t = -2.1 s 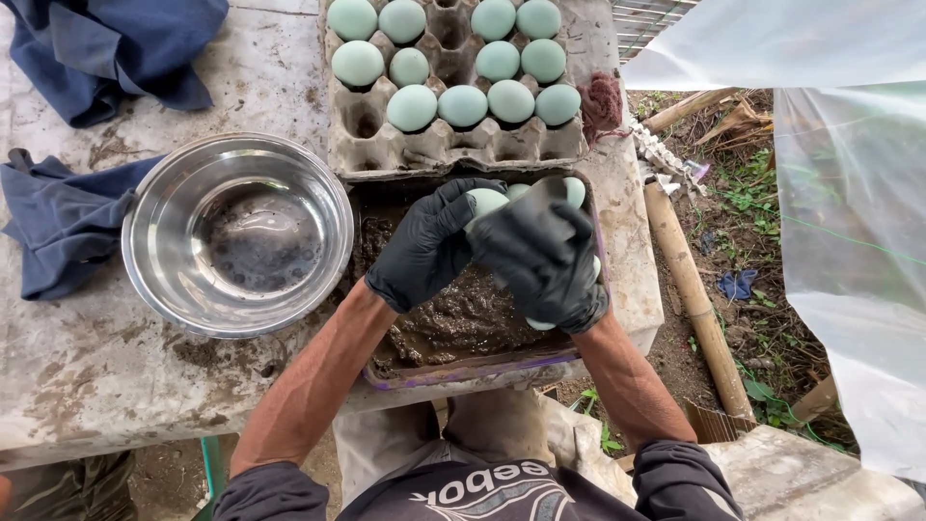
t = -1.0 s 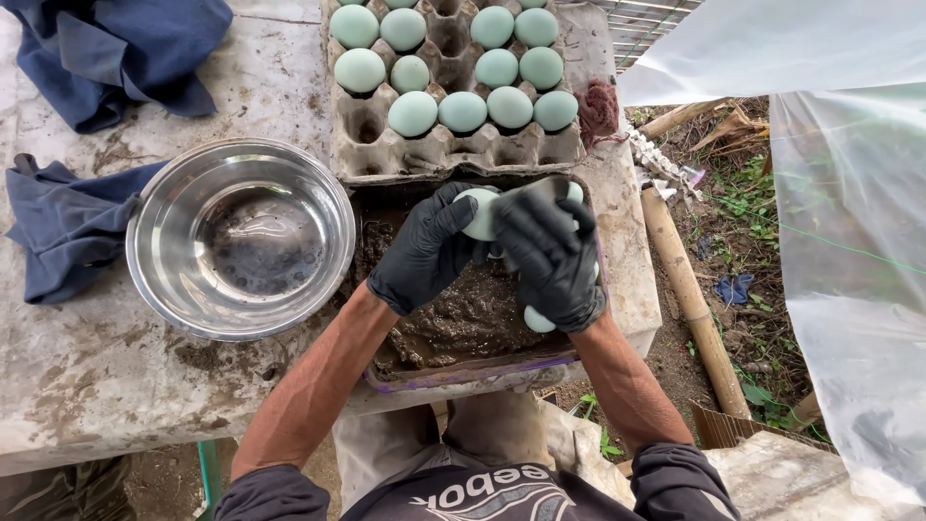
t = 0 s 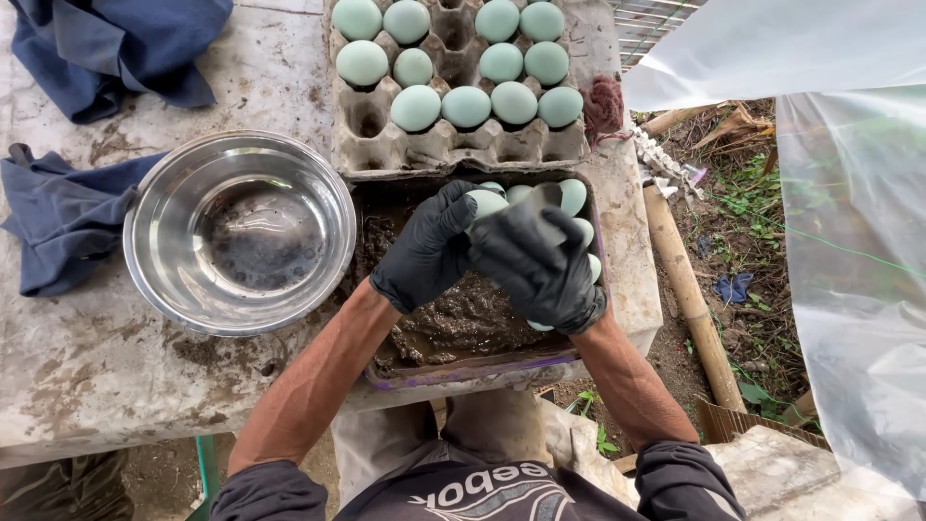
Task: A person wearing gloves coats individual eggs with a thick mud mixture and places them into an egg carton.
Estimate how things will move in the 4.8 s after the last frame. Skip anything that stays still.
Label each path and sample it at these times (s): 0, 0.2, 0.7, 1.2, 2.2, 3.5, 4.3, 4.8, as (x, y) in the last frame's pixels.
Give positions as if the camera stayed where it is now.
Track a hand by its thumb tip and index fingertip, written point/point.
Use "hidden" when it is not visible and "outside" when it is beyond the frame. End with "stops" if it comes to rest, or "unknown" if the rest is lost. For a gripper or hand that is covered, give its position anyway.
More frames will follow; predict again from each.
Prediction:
dark piece of sandpaper: (530, 214) (543, 207) (541, 214) (535, 220) (540, 215) (556, 193) (550, 203) (541, 195)
right hand: (551, 200)/(549, 240) (522, 257)/(485, 238) (513, 252)/(487, 232) (536, 232)/(528, 201) (514, 279)/(480, 257) (530, 241)/(501, 222) (528, 265)/(505, 217) (512, 259)/(491, 225)

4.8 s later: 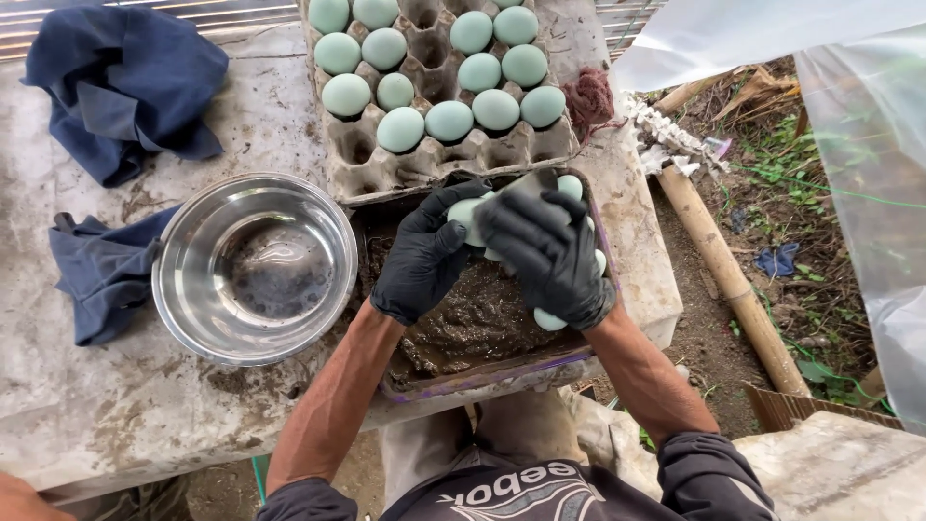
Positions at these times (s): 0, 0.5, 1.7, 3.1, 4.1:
right hand: (500, 267)/(477, 236) (495, 259)/(478, 248) (503, 272)/(483, 215) (518, 263)/(490, 227) (541, 226)/(506, 188)

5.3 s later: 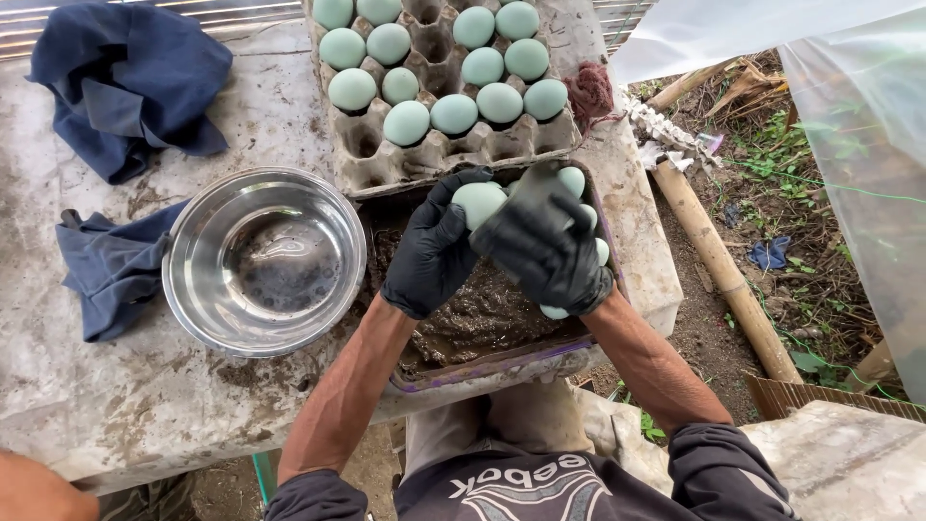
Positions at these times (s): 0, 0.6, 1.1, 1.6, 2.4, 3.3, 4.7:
left hand: (462, 202)/(479, 172) (469, 207)/(480, 169) (475, 208)/(483, 171) (474, 206)/(479, 169) (462, 201)/(479, 166) (483, 215)/(482, 169) (467, 208)/(470, 163)
right hand: (520, 267)/(488, 248) (537, 269)/(507, 203) (548, 195)/(550, 236) (529, 247)/(500, 195) (528, 256)/(501, 204) (521, 241)/(494, 199) (516, 276)/(486, 212)

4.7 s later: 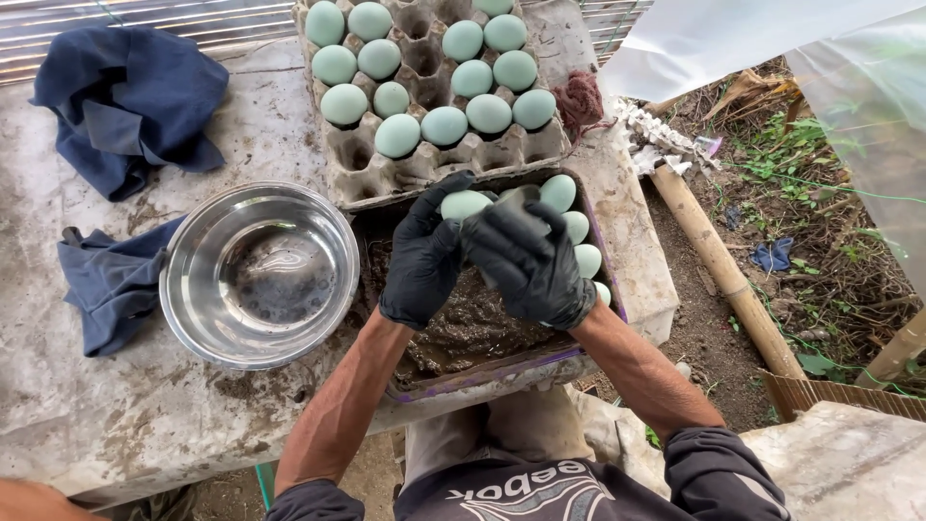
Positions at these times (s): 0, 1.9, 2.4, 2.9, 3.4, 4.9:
pale blue-green egg: (467, 214) (472, 214) (480, 220) (485, 228) (488, 230) (470, 215)
dark piece of sandpaper: (514, 214) (528, 208) (516, 199) (532, 201) (522, 210) (511, 219)
left hand: (457, 219)/(460, 174) (476, 226)/(472, 177) (477, 230)/(474, 180) (492, 237)/(480, 172) (495, 241)/(483, 168) (458, 218)/(463, 174)
right hand: (507, 285)/(476, 222) (529, 209)/(524, 223) (518, 233)/(481, 201) (523, 260)/(490, 209) (514, 237)/(482, 211) (497, 256)/(481, 238)

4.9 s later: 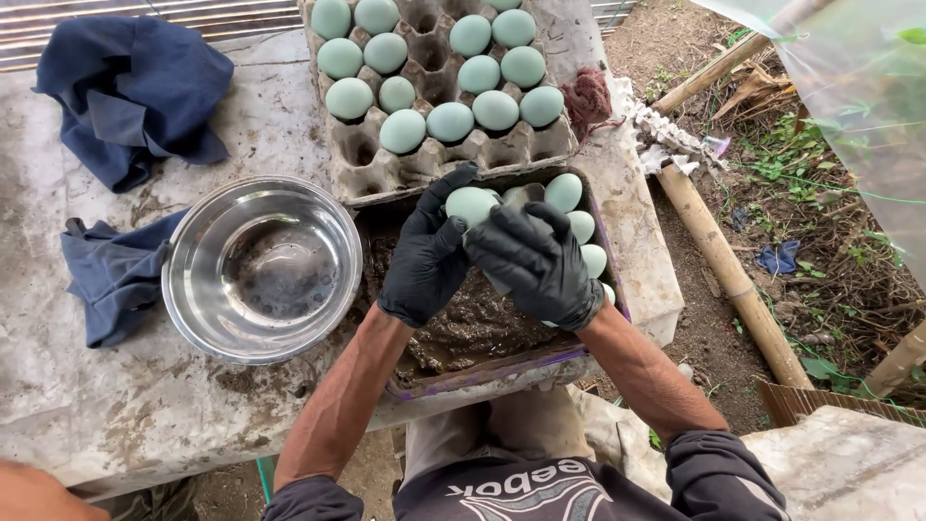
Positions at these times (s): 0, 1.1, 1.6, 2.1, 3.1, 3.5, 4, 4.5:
dark piece of sandpaper: (515, 217) (527, 210) (515, 200) (525, 205) (526, 208) (535, 212) stops
right hand: (500, 254)/(484, 236) (503, 257)/(478, 228) (493, 250)/(462, 216) (499, 260)/(465, 244) (513, 264)/(485, 229) (501, 263)/(480, 233) (516, 245)/(489, 213) (503, 258)/(476, 237)

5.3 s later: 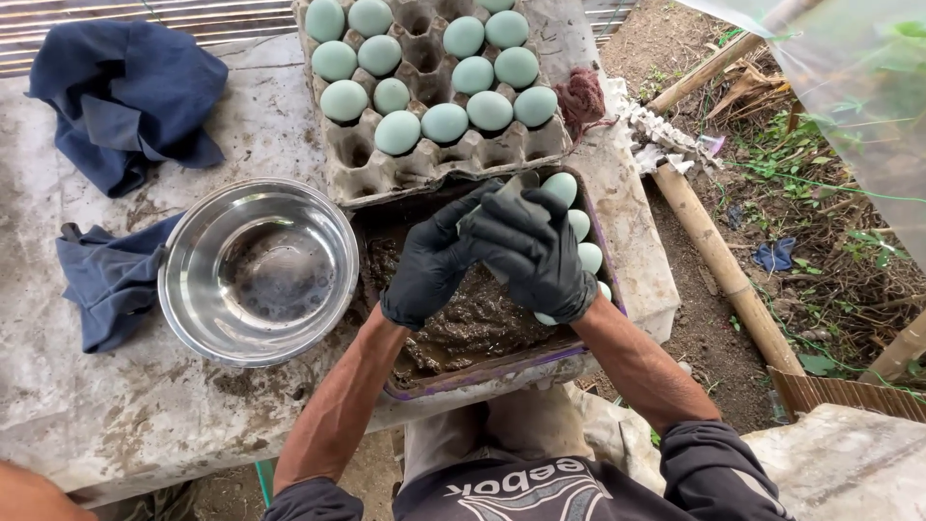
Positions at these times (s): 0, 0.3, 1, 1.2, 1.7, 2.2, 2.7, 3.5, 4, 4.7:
pale blue-green egg: (470, 212) (470, 212) (476, 218) (477, 215) (482, 225) stops
dark piece of sandpaper: (511, 208) (522, 211) (526, 201) (509, 220) (533, 200) (513, 230) (528, 203) (515, 227) (534, 209) (513, 234)
left hand: (481, 234)/(483, 184) (456, 219)/(464, 169) (457, 207)/(472, 167) (456, 205)/(474, 178) (466, 217)/(488, 179) (466, 212)/(491, 190) (468, 221)/(492, 190) (460, 215)/(486, 192) (469, 211)/(493, 188) (458, 209)/(484, 190)
right hand: (495, 250)/(464, 236) (506, 251)/(481, 217) (484, 256)/(476, 229) (480, 263)/(481, 223) (491, 253)/(485, 216) (497, 261)/(483, 237) (504, 256)/(492, 217) (490, 283)/(455, 283) (500, 251)/(473, 242) (504, 266)/(482, 257)

